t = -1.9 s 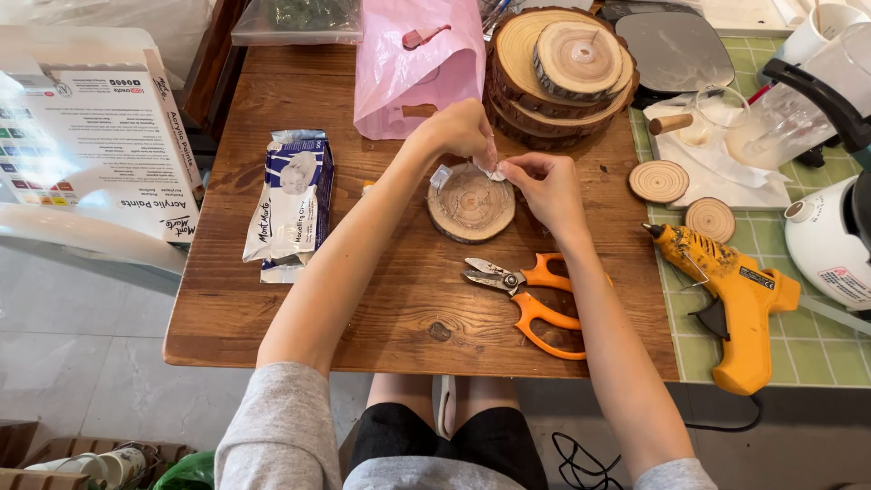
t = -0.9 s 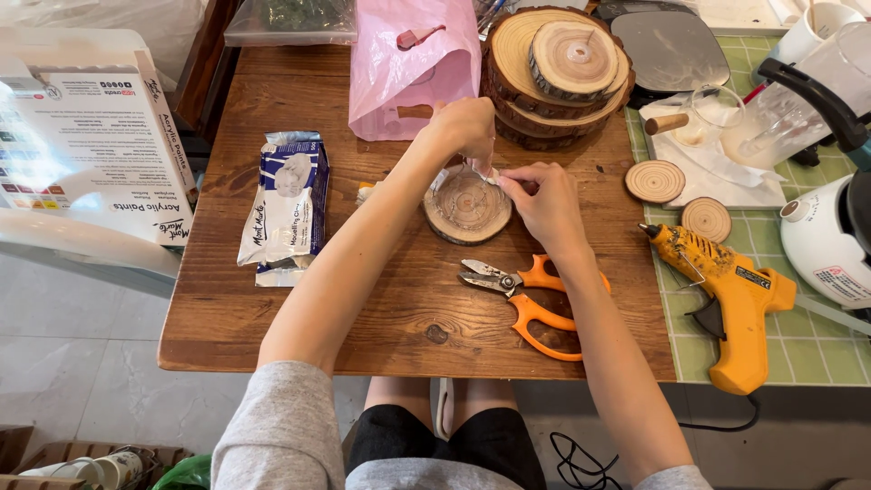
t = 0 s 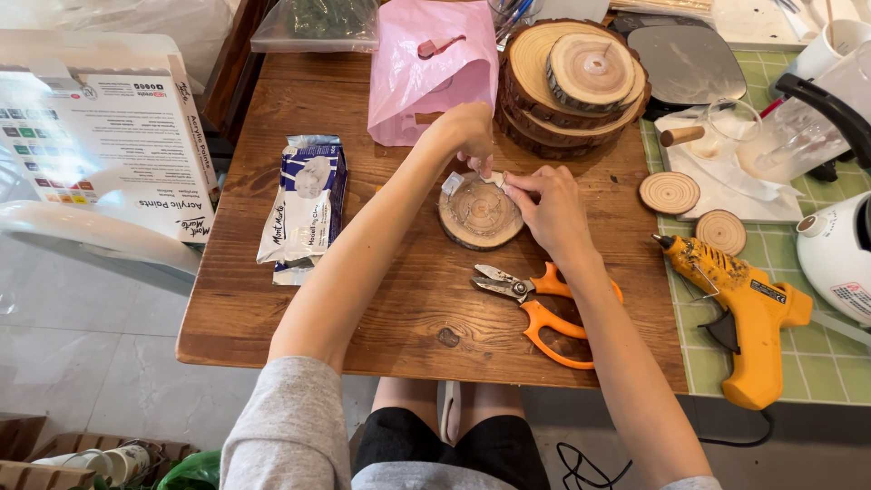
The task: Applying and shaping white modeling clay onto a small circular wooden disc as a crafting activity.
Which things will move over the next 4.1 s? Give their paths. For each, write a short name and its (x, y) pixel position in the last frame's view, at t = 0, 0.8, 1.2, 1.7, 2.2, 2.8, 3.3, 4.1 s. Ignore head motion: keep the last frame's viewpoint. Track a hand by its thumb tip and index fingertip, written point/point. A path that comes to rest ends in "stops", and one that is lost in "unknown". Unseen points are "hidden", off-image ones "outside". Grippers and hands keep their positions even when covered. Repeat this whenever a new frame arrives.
left hand: (474, 169)/(480, 166) (473, 174)/(466, 166) (471, 172)/(482, 165) (455, 160)/(466, 169) (460, 171)/(468, 169) (467, 159)/(466, 157) (470, 169)/(473, 163) (482, 157)/(478, 157)
right hand: (507, 190)/(507, 175) (509, 193)/(511, 157) (509, 194)/(500, 176) stops

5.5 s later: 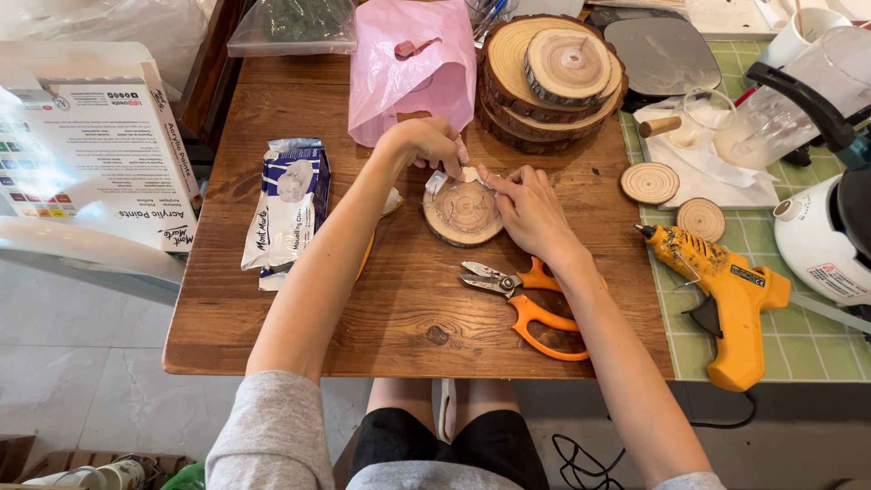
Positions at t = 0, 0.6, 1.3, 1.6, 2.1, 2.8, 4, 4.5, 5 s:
left hand: (456, 179)/(450, 165) (455, 170)/(457, 161) (455, 172)/(449, 162) (447, 171)/(441, 158) (464, 157)/(489, 157) (450, 162)/(480, 166) (475, 164)/(473, 160) stops
right hand: (500, 196)/(480, 170) (504, 193)/(480, 170) (493, 186)/(486, 159) (495, 186)/(500, 173) (499, 201)/(493, 182) (504, 209)/(504, 187) (497, 205)/(503, 183) (497, 208)/(499, 205) (492, 205)/(505, 157)

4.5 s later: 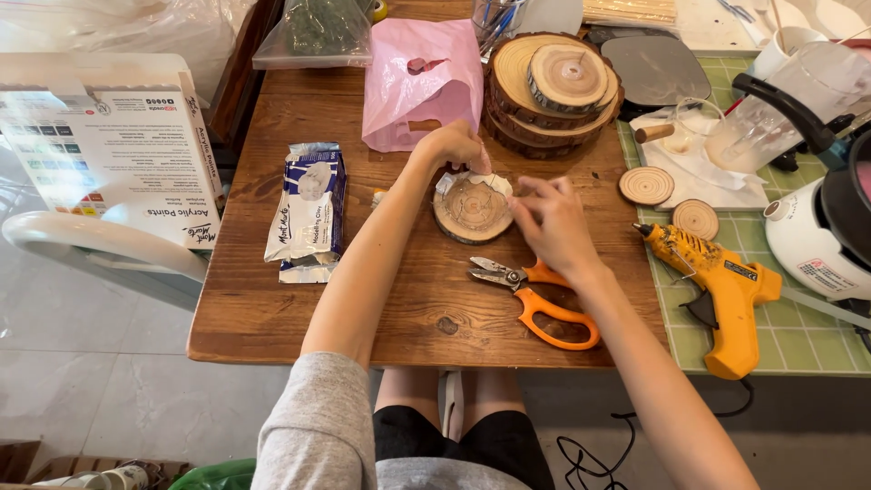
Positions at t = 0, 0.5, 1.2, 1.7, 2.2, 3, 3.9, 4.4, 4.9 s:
left hand: (482, 169)/(481, 167) (482, 170)/(478, 168) (480, 166)/(479, 166) (481, 166)/(481, 166) (479, 166)/(477, 165) (466, 162)/(472, 160) (484, 148)/(487, 150) (476, 137)/(473, 144) (451, 133)/(457, 147)
right hand: (509, 208)/(511, 205) (505, 205)/(517, 160) (495, 215)/(496, 193) (498, 208)/(496, 183) (500, 213)/(493, 194) (532, 190)/(532, 165) (525, 195)/(519, 146) (518, 187)/(511, 139) (534, 208)/(530, 161)

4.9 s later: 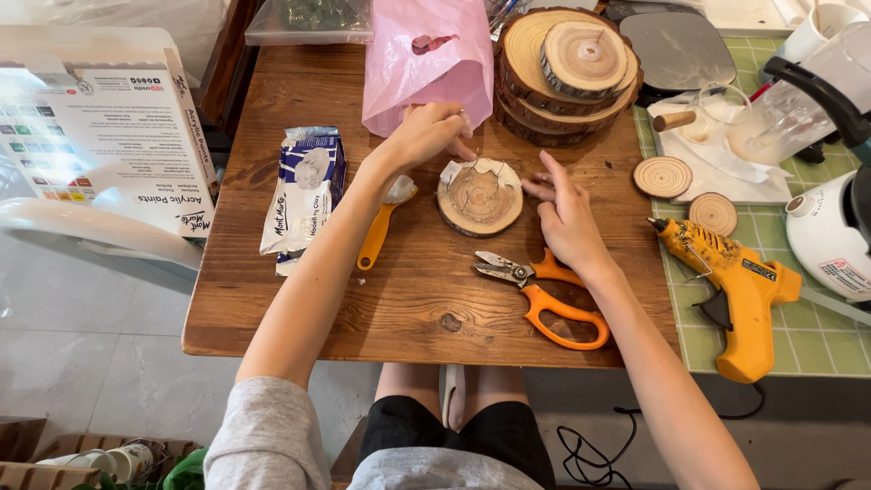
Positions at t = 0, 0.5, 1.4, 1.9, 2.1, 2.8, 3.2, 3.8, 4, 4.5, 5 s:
left hand: (458, 121)/(463, 136) (465, 119)/(479, 121) (470, 112)/(485, 127) (477, 121)/(489, 133) (473, 119)/(486, 131) (475, 119)/(485, 133) (458, 100)/(478, 112) (454, 121)/(466, 123) (456, 122)/(463, 127) stops
right hand: (545, 204)/(542, 152) (537, 190)/(538, 123) (533, 159)/(558, 125) (525, 181)/(528, 165) (538, 183)/(513, 169) (559, 181)/(527, 174) (545, 185)/(515, 166) (551, 209)/(526, 184) (545, 212)/(520, 188) (538, 203)/(512, 187) (551, 204)/(523, 186)

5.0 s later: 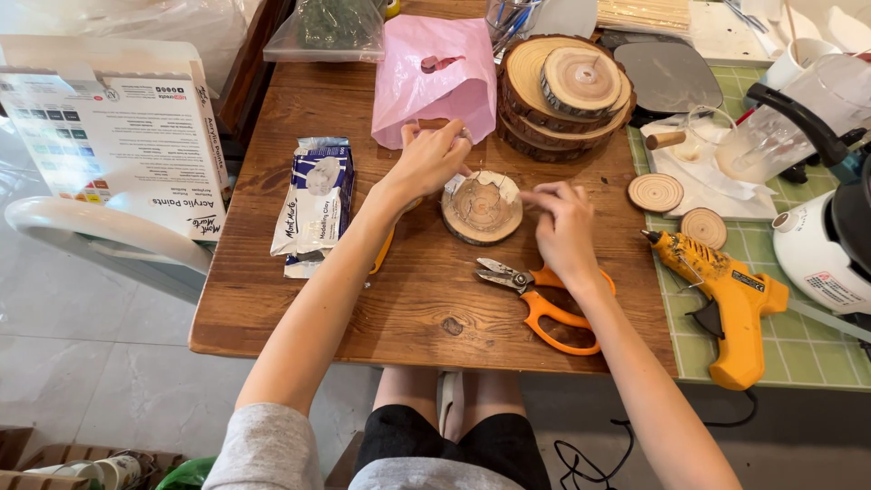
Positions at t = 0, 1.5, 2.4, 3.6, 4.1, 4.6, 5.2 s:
lump of white modeling clay: (414, 203) (414, 203) (414, 203) (411, 202) (437, 210) (446, 233) (475, 245)
left hand: (463, 141)/(463, 142) (459, 144)/(465, 143) (417, 173)/(424, 153) (413, 209)/(403, 199) (442, 227)/(436, 196) (453, 247)/(442, 216) (467, 267)/(463, 242)
right hand: (548, 217)/(521, 200) (529, 216)/(510, 202) (540, 208)/(515, 196) (396, 260)/(386, 246) (450, 217)/(448, 188) (463, 229)/(464, 229) (501, 232)/(490, 237)

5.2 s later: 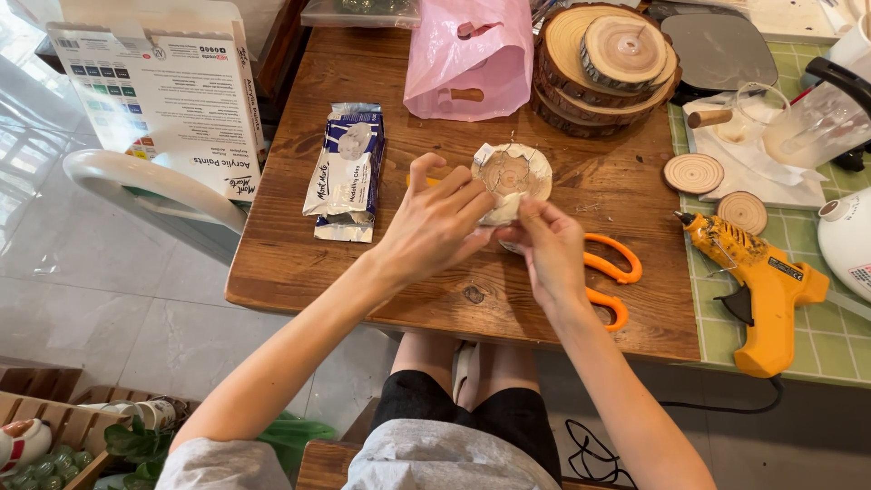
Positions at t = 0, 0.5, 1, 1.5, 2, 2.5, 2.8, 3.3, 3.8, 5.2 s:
lump of white modeling clay: (501, 208) (476, 195) (427, 181) (422, 170) (422, 170) (422, 170) (422, 170) (422, 170) (422, 170) hidden
small piece of white modeling clay: hidden hidden (565, 187) (582, 194) (543, 127) (547, 130) (544, 126) (511, 133) (512, 151) (513, 162)
left hand: (490, 234)/(489, 208) (489, 209)/(481, 183) (442, 193)/(426, 182) (455, 170)/(427, 172) (548, 129)/(543, 125) (541, 129)/(535, 122) (539, 113)/(541, 106) (514, 125)/(518, 122) (516, 146)/(517, 144) (513, 160)/(526, 120)
right hand: (526, 203)/(514, 209) (511, 180)/(498, 184) (587, 186)/(568, 174) (598, 194)/(586, 195) (553, 129)/(548, 134) (558, 132)/(553, 128) (553, 140)/(545, 140) (554, 142)/(549, 134) (537, 163)/(538, 139) (518, 163)/(531, 131)

